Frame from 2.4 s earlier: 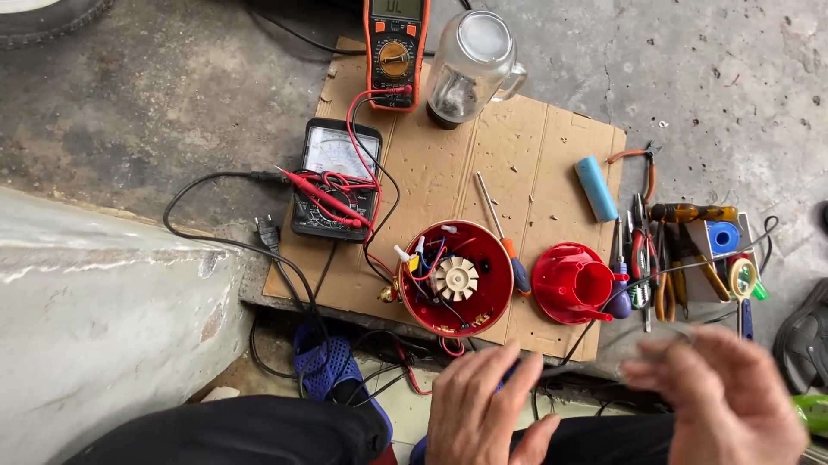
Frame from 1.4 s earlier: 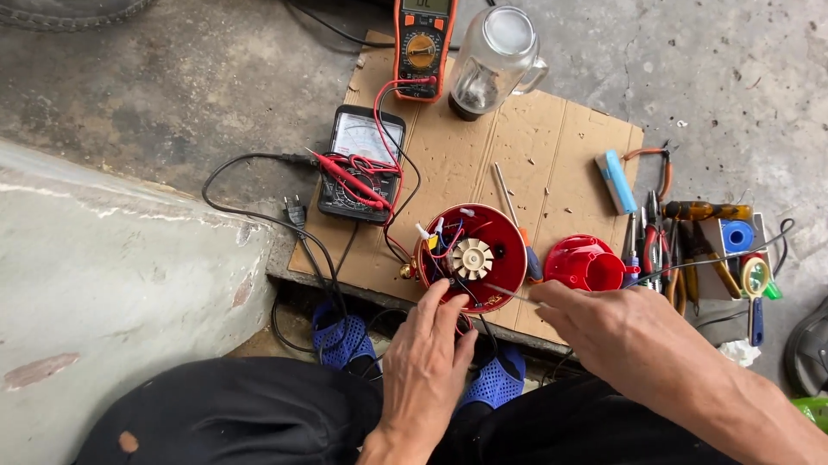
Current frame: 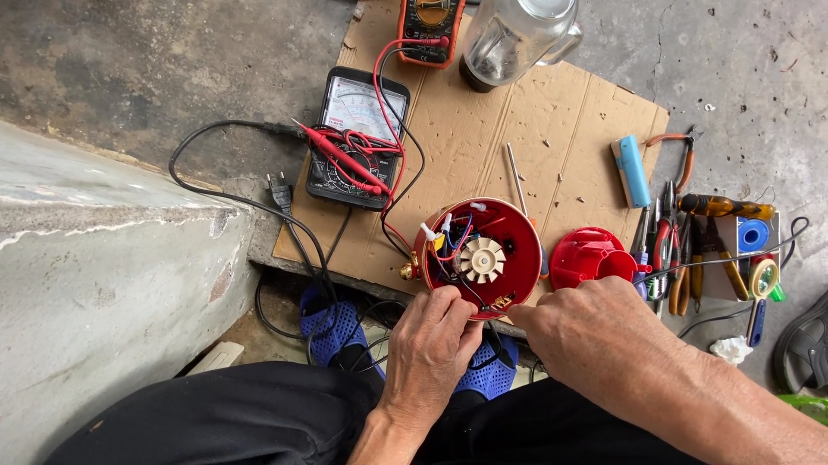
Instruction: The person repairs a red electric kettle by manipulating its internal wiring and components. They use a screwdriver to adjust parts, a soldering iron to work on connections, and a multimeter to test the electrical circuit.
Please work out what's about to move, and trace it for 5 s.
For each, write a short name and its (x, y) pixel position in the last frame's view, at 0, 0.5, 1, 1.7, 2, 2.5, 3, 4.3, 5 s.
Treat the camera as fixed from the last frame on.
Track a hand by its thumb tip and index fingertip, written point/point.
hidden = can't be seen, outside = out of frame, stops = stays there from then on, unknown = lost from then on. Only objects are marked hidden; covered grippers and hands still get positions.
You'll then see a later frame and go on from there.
right hand: (543, 319)/(534, 325) (536, 310)/(540, 324) (524, 306)/(522, 320) (540, 334)/(526, 336) (547, 334)/(517, 306) (545, 317)/(532, 306) (540, 319)/(538, 327) (554, 331)/(532, 329) (544, 351)/(520, 316)

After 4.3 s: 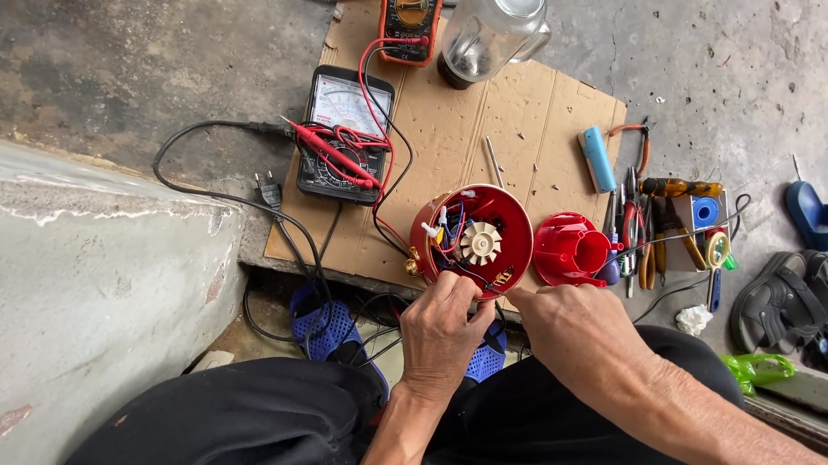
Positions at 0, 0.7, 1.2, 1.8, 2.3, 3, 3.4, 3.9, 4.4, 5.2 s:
red round appliance housing with motor and fan: (474, 242) (476, 243) (480, 246) (484, 252) (484, 252) (485, 248) (484, 250) (490, 260) (492, 253) (504, 247)
metal tweezers: (499, 291) (499, 294) (502, 296) (498, 302) (499, 301) (504, 303) (503, 306) (502, 313) (505, 309) (551, 147)
left hand: (480, 290)/(474, 304) (482, 294)/(474, 306) (478, 298)/(478, 297) (486, 305)/(475, 310) (472, 304)/(470, 311) (480, 306)/(471, 307) (474, 301)/(470, 307) (468, 305)/(471, 315) (471, 300)/(477, 306) (508, 260)/(487, 240)
right hand: (548, 305)/(527, 306) (540, 325)/(516, 294) (549, 302)/(519, 283) (544, 319)/(536, 325) (540, 314)/(526, 309) (524, 311)/(521, 323) (520, 315)/(526, 341) (518, 325)/(530, 337) (520, 318)/(534, 331) (528, 178)/(517, 192)

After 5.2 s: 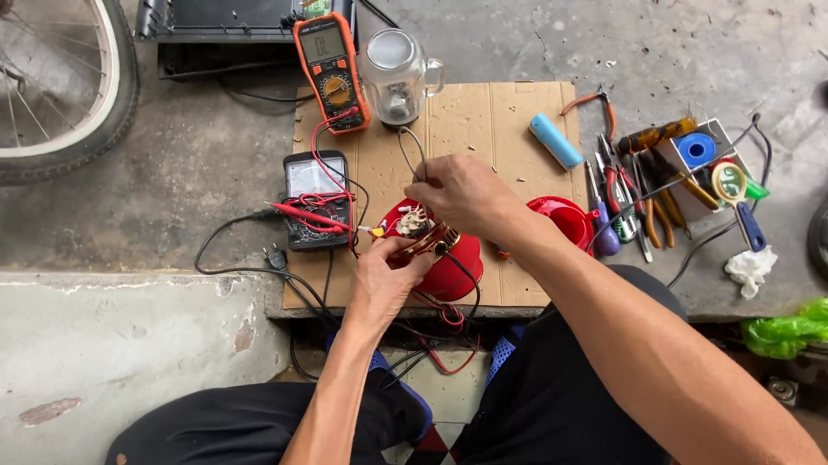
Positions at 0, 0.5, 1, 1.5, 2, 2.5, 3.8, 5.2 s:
red round appliance housing with motor and fan: (433, 248) (435, 254) (431, 262) (405, 235) (437, 254) (443, 254) (423, 275) (431, 288)
metal tweezers: (422, 158) (369, 164) (346, 184) (403, 160) (553, 285) (581, 306) (511, 295) hidden
black power cord with plug: (474, 287) (474, 287) (474, 287) (474, 287) (474, 287) (474, 287) (485, 128) hidden
left hand: (435, 258)/(423, 247) (436, 243)/(423, 242) (429, 250)/(420, 252) (451, 261)/(447, 258) (443, 259)/(447, 272) (411, 222)/(418, 212) (357, 219)/(378, 194) (383, 296)/(385, 279)
right hand: (411, 187)/(414, 200) (388, 192)/(392, 200) (368, 205)/(385, 216) (422, 208)/(424, 203) (588, 288)/(560, 274) (593, 337)/(579, 290) (480, 312)/(467, 306) unknown

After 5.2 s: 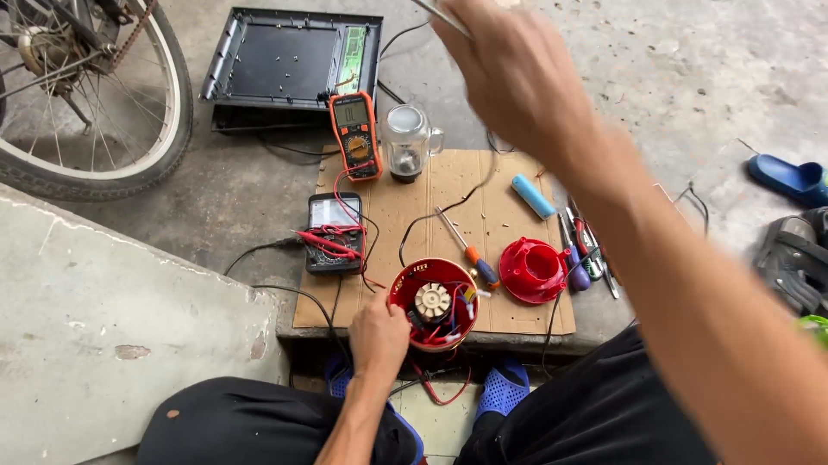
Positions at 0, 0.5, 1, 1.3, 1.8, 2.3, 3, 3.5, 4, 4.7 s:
red round appliance housing with motor and fan: (432, 304) (451, 293) (456, 289) (446, 290) (445, 282) (445, 282) (446, 281) (441, 287) (448, 280) (442, 280)
metal tweezers: hidden (470, 325) (457, 307) (460, 305) (466, 293) (436, 304) (430, 308) (432, 307) (432, 299) (511, 233)
left hand: (392, 308)/(394, 296) (432, 321)/(414, 305) (410, 274)/(416, 282) (402, 285)/(404, 288) (405, 306)/(399, 292) (409, 302)/(408, 314) (414, 291)/(421, 297) (406, 302)/(408, 308) (409, 296)/(413, 303) (405, 300)/(406, 309)

